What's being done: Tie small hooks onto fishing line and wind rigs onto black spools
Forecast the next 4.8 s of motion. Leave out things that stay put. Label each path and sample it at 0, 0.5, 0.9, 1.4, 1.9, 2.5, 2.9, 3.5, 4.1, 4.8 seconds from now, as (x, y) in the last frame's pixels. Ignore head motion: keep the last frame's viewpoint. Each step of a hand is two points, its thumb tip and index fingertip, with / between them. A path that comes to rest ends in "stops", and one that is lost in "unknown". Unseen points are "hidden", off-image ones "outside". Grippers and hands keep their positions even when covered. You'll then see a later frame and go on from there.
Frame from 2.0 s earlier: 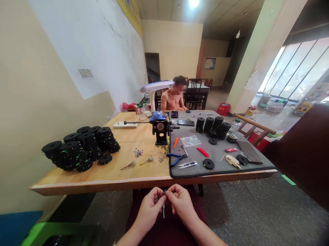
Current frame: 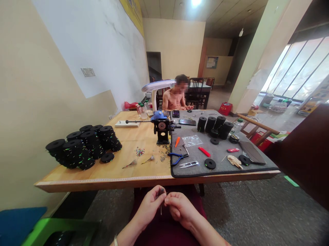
small gray bundle of line stoppers with white stem: (162, 196) (162, 196) (162, 195) (161, 196) (161, 197) (159, 197) (159, 194) (151, 194) (155, 195) (161, 194)
left hand: (168, 193)/(165, 195) (169, 193)/(166, 195) (169, 193)/(166, 196) (169, 194)/(166, 198) (169, 196)/(166, 200) (168, 196)/(167, 199) (165, 190)/(166, 193) (159, 189)/(159, 193) (165, 195)/(164, 200) (167, 194)/(164, 193)
right hand: (166, 200)/(168, 204) (165, 200)/(168, 205) (166, 200)/(168, 204) (167, 193)/(171, 200) (168, 190)/(171, 196) (168, 191)/(171, 196) (167, 201)/(170, 202) (170, 193)/(173, 197) (168, 195)/(169, 196) (169, 191)/(172, 195)

